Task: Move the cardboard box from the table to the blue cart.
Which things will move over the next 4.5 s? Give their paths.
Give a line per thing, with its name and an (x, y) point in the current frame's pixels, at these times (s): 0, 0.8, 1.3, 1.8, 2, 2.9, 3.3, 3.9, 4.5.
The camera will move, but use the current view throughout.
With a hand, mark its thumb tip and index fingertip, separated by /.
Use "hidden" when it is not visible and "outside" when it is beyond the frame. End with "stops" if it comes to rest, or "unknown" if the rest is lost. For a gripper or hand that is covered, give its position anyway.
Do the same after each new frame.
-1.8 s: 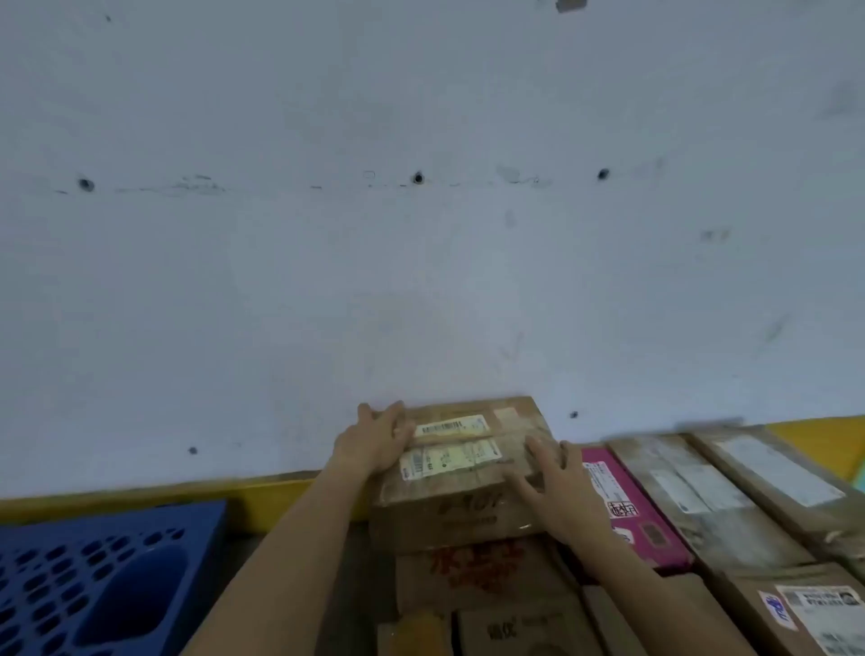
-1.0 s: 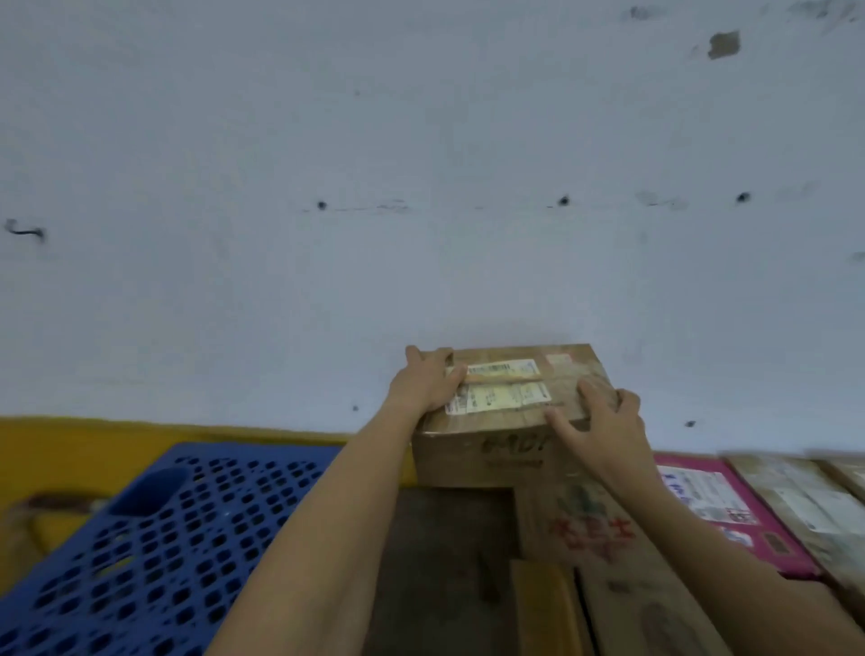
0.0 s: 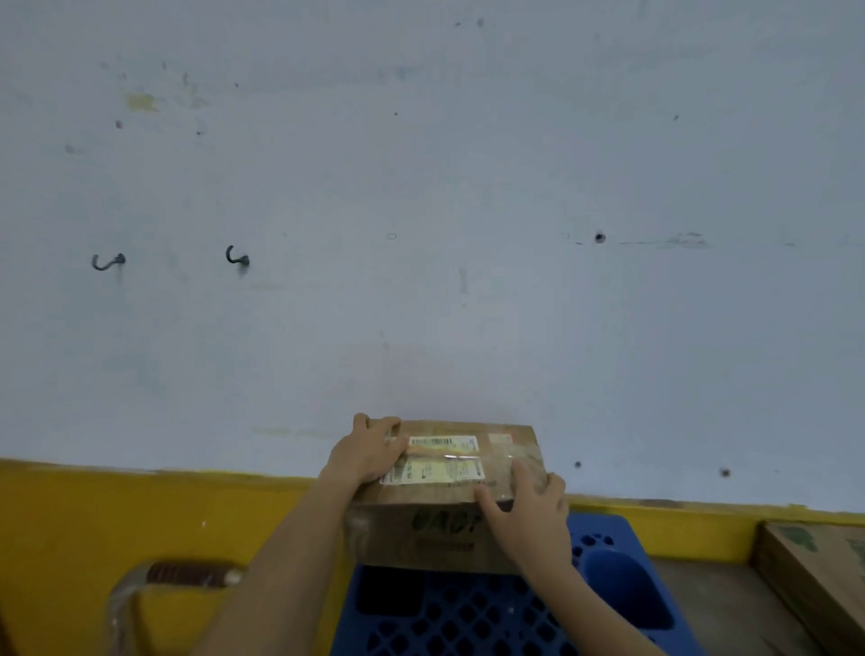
narrow box with orange tape: outside outside outside outside outside outside outside (612, 611) (374, 568)
left hand: (406, 433)/(398, 420) (408, 425)/(402, 416) (464, 406)/(451, 389) (808, 491)/(746, 446) outside outside outside (664, 528)/(625, 490) (380, 506)/(382, 485)
right hand: (478, 481)/(513, 452) (468, 463)/(500, 439) (536, 478)/(558, 434) outside outside outside outside outside/(712, 622) (319, 630)/(358, 558)

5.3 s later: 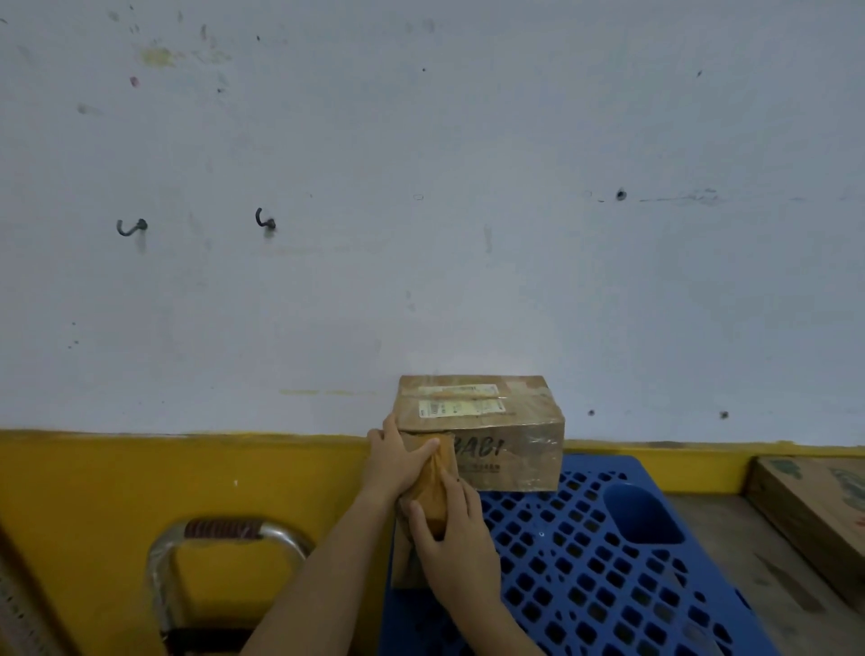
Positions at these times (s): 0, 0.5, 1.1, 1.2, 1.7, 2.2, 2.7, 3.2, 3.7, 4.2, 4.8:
narrow box with orange tape: (424, 500) (421, 502) (406, 496) stops
USB fan cardboard box: outside outside outside outside outside outside outside outside outside (693, 559) (547, 518)
left hand: (437, 435)/(394, 410) (431, 434)/(396, 413) (562, 415)/(516, 379) (631, 423)/(581, 387) outside outside outside outside outside (630, 475)/(594, 450) (532, 447)/(504, 443)
right hand: (410, 496)/(440, 459) (412, 497)/(437, 458) (634, 487)/(638, 431) (730, 496)/(724, 434) outside outside outside outside outside (718, 566)/(710, 507) (554, 512)/(575, 478)

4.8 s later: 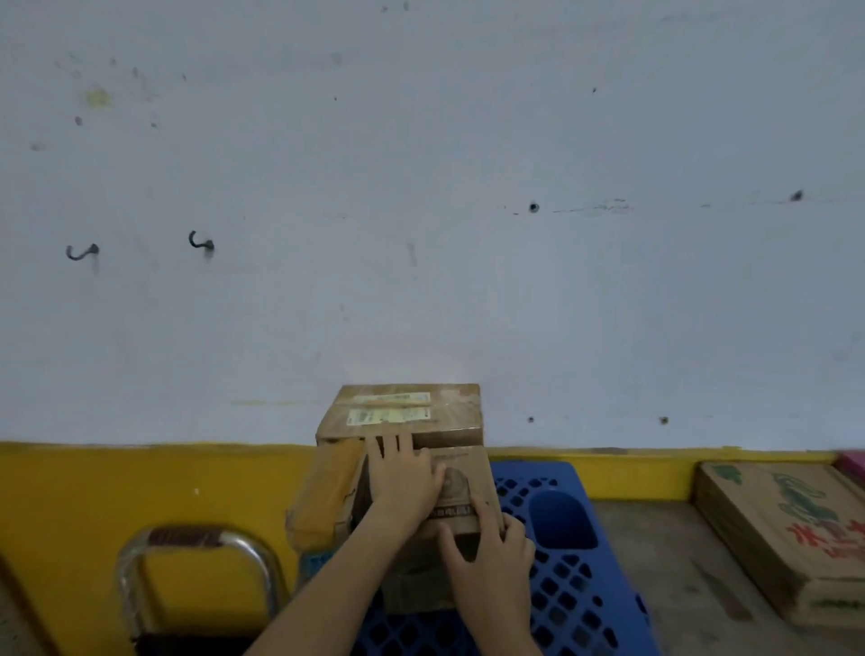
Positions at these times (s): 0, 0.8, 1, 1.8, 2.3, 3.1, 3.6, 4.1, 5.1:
long cardboard box with yellowish label: outside outside outside outside outside outside outside outside (562, 530)
left hand: (441, 453)/(422, 450) (429, 456)/(416, 435) (429, 451)/(411, 432) outside outside outside outside outside (596, 521)/(578, 494)
right hand: (441, 515)/(474, 483) (428, 507)/(463, 477) (432, 509)/(457, 477) outside outside outside outside outside (606, 585)/(627, 544)

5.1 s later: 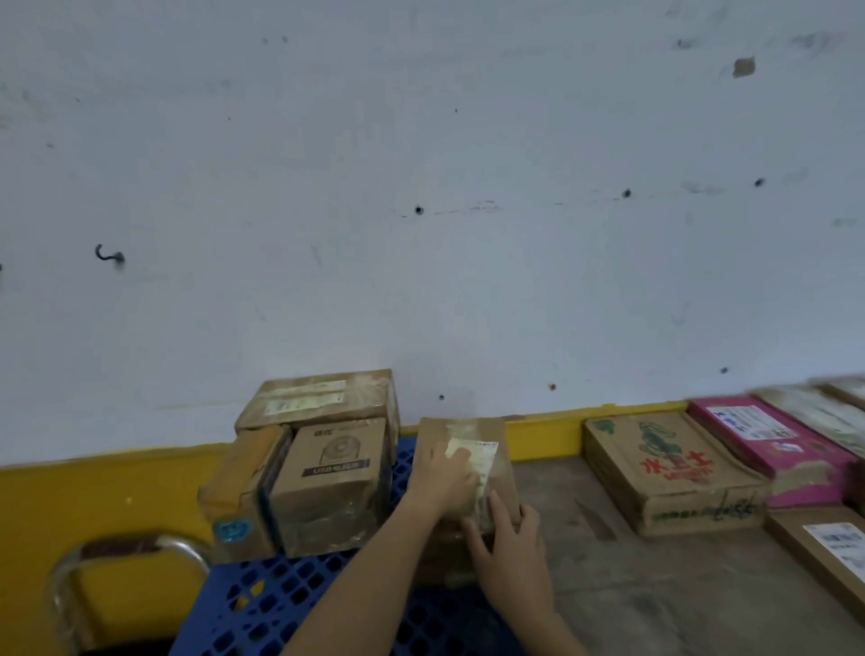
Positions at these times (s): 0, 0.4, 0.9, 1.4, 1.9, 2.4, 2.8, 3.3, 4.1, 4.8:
long cardboard box with yellowish label: (465, 487) (443, 453) (434, 442) (431, 438) (439, 441) stops
cardboard box with white label and sticker: outside outside outside outside outside outside outside outside (823, 524) outside
left hand: (471, 467)/(463, 449) (440, 449)/(430, 446) (430, 446)/(422, 425) (432, 430)/(426, 429) (619, 432)/(599, 420) outside outside outside (718, 459)/(663, 427) (266, 629)/(255, 573)
right hand: (463, 509)/(489, 480) (448, 460)/(468, 438) (437, 448)/(457, 427) (439, 449)/(463, 422) (715, 511)/(725, 476) outside outside outside outside outside

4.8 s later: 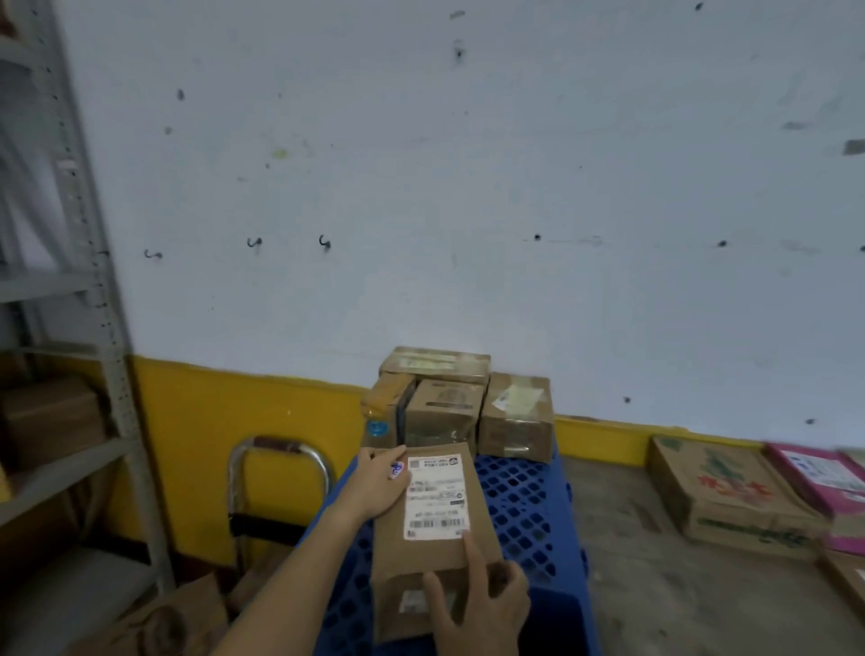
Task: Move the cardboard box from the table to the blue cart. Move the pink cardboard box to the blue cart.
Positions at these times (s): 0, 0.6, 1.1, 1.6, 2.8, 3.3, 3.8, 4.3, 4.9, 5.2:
cardboard box with white label and sticker: (432, 534) (372, 482) (376, 475) (379, 474) hidden hidden hidden hidden hidden (363, 464)
slim cardboard box with greenish tape: outside outside outside outside outside outside outside outside outside (837, 573)
left hand: (410, 466)/(402, 441) (373, 434)/(377, 419) (378, 427)/(381, 412) (379, 427)/(382, 410) outside/(845, 472) outside outside outside outside (831, 572)/(768, 512)
right hand: (432, 547)/(483, 505) (364, 484)/(379, 473) (362, 478)/(382, 456) (363, 481)/(385, 454) outside outside outside outside outside outside/(859, 549)

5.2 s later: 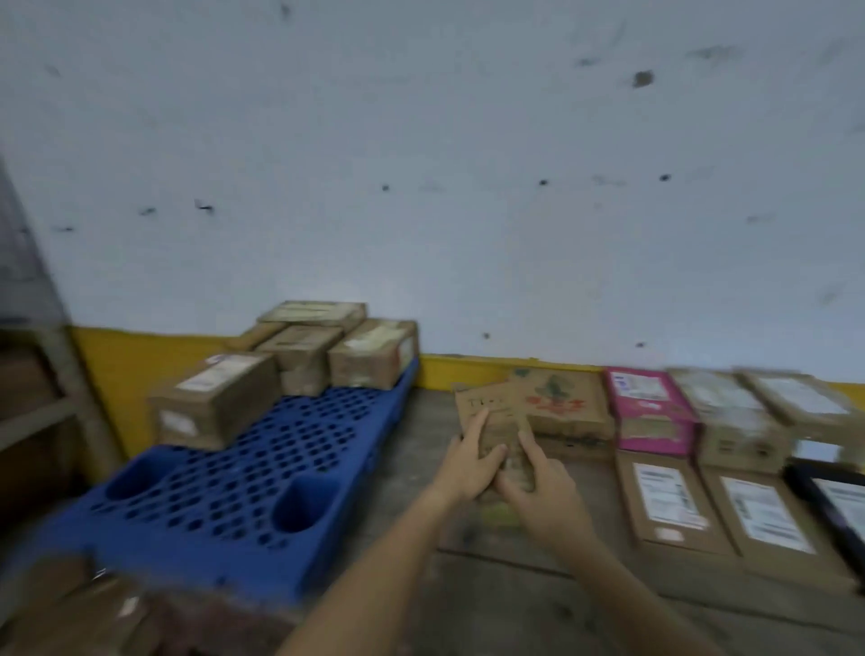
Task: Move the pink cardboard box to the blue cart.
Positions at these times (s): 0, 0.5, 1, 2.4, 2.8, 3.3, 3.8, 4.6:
slim cardboard box with greenish tape: (496, 440) (292, 422) (273, 405) (254, 406) (257, 394) hidden hidden hidden
left hand: (503, 442)/(483, 403) (301, 410)/(298, 385) (282, 396)/(289, 381) (288, 368)/(294, 365) (374, 354)/(375, 343) (587, 411)/(580, 399) (635, 397)/(630, 392) (630, 377)/(614, 361)
right hand: (491, 466)/(522, 422) (274, 424)/(320, 396) (260, 403)/(301, 386) (263, 389)/(305, 373) (393, 402)/(428, 382) (648, 461)/(680, 439) (669, 435)/(687, 427) (645, 414)/(690, 411)

